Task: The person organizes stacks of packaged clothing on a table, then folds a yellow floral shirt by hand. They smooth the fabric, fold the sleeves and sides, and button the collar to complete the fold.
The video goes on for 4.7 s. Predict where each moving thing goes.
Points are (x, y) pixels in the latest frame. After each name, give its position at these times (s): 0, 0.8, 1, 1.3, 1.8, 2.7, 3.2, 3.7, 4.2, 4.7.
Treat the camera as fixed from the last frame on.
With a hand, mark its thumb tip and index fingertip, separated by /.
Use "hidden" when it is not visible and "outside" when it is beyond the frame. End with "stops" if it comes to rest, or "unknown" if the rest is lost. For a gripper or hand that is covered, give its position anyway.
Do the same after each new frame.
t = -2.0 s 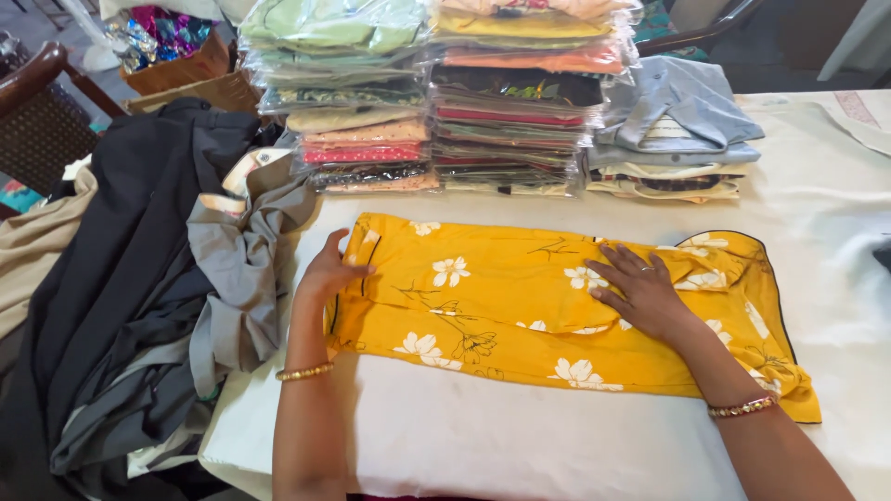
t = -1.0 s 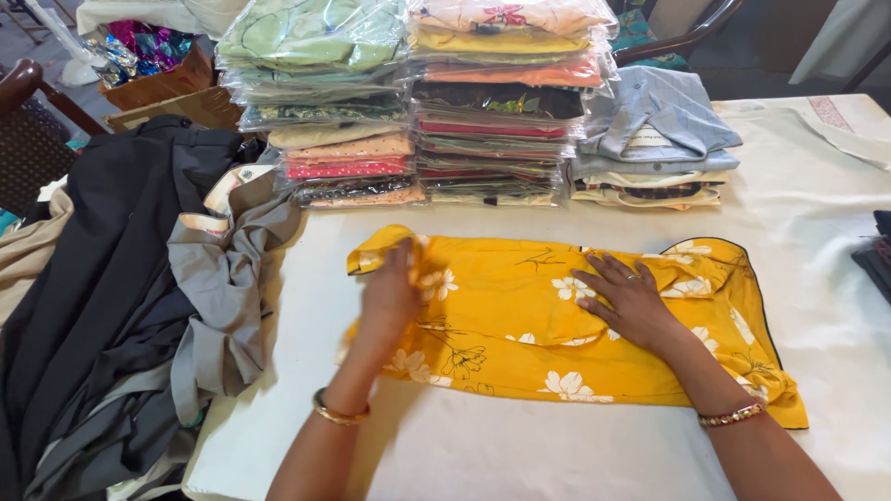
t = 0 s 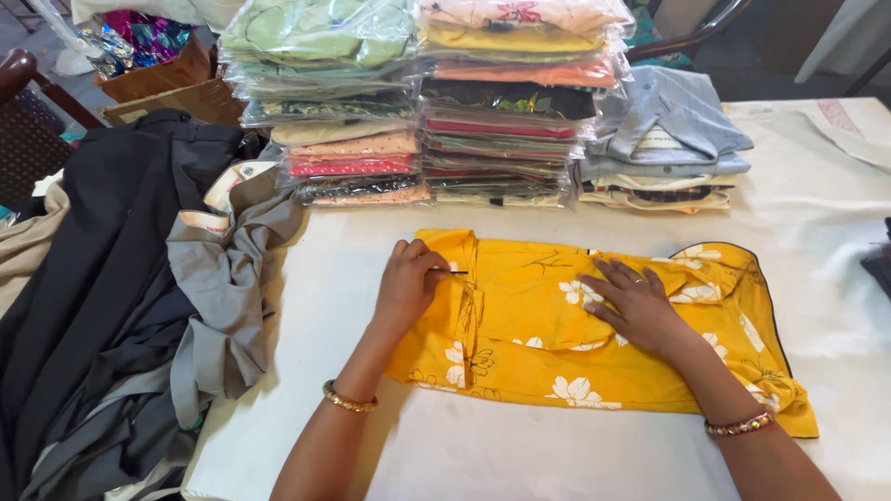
yellow floral shirt: (592, 326) (589, 327) (586, 324) (582, 326) (585, 326) (585, 330) (531, 315) (470, 317) (477, 318) (514, 315)
left hand: (440, 277)/(446, 272) (422, 250)/(424, 246) (426, 255)/(427, 246) (431, 286)/(441, 256) (399, 266)/(392, 244) (428, 285)/(421, 275) (366, 277)/(350, 249) (326, 289)/(311, 250) (331, 294)/(304, 272) (418, 281)/(399, 249)
right hand: (591, 308)/(582, 276) (456, 281)/(455, 273) (460, 304)/(456, 296) (471, 298)/(459, 286) (452, 310)/(451, 287) (445, 317)/(443, 289) (448, 315)/(442, 294) (570, 243)/(571, 228) (636, 266)/(636, 254) (590, 284)/(588, 279)

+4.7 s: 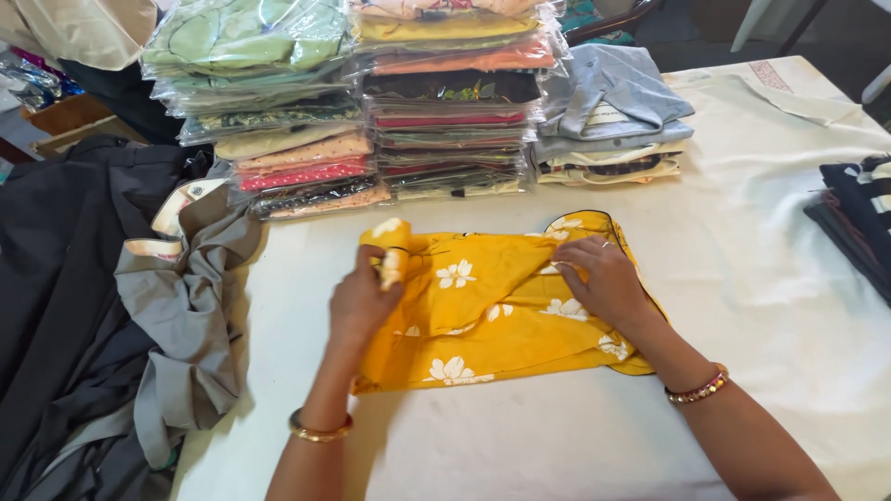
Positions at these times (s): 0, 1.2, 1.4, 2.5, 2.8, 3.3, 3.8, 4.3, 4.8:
yellow floral shirt: (494, 303) (515, 302) (512, 304) (550, 290) (543, 291) (545, 290) (543, 302) (540, 304) (504, 250)
left hand: (397, 284)/(375, 255) (384, 276)/(375, 262) (386, 275)/(380, 261) (384, 281)/(380, 267) (383, 282)/(378, 268) (385, 278)/(379, 260) (545, 214)/(558, 191) (573, 249)/(580, 231) (442, 219)/(454, 181)
right hand: (561, 264)/(559, 258) (408, 294)/(420, 240) (412, 287)/(426, 238) (610, 254)/(611, 212) (597, 288)/(629, 226) (626, 300)/(631, 248) (612, 320)/(641, 253) (610, 342)/(625, 260) (608, 247)/(618, 149)

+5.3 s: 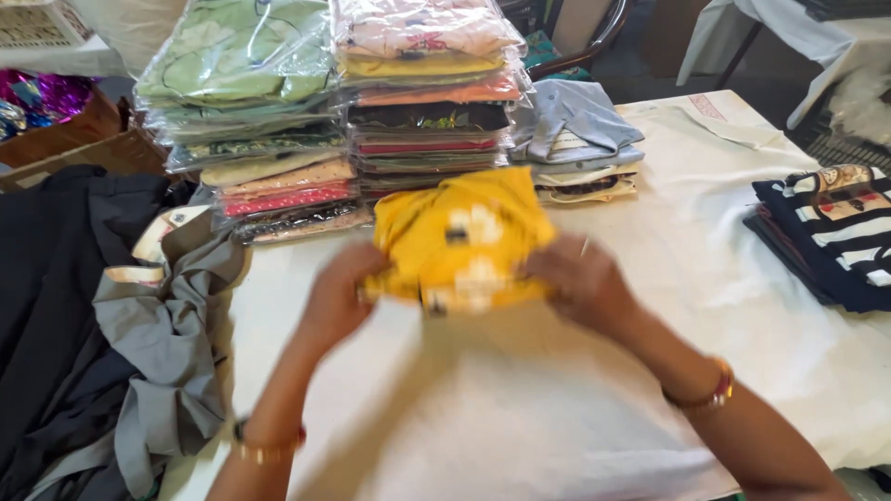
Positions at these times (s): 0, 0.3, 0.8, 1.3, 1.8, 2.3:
yellow floral shirt: (459, 244) (458, 322) (472, 330) (471, 330) (475, 325) (469, 315)
left hand: (375, 288)/(388, 264) (370, 407)/(412, 391) (404, 275)/(390, 248) (395, 270)/(384, 247) (397, 290)/(406, 257) (392, 285)/(399, 249)
right hand: (548, 284)/(524, 271) (558, 380)/(530, 369) (500, 254)/(503, 241) (506, 250)/(505, 231) (507, 258)/(512, 234) (426, 396)/(402, 364)

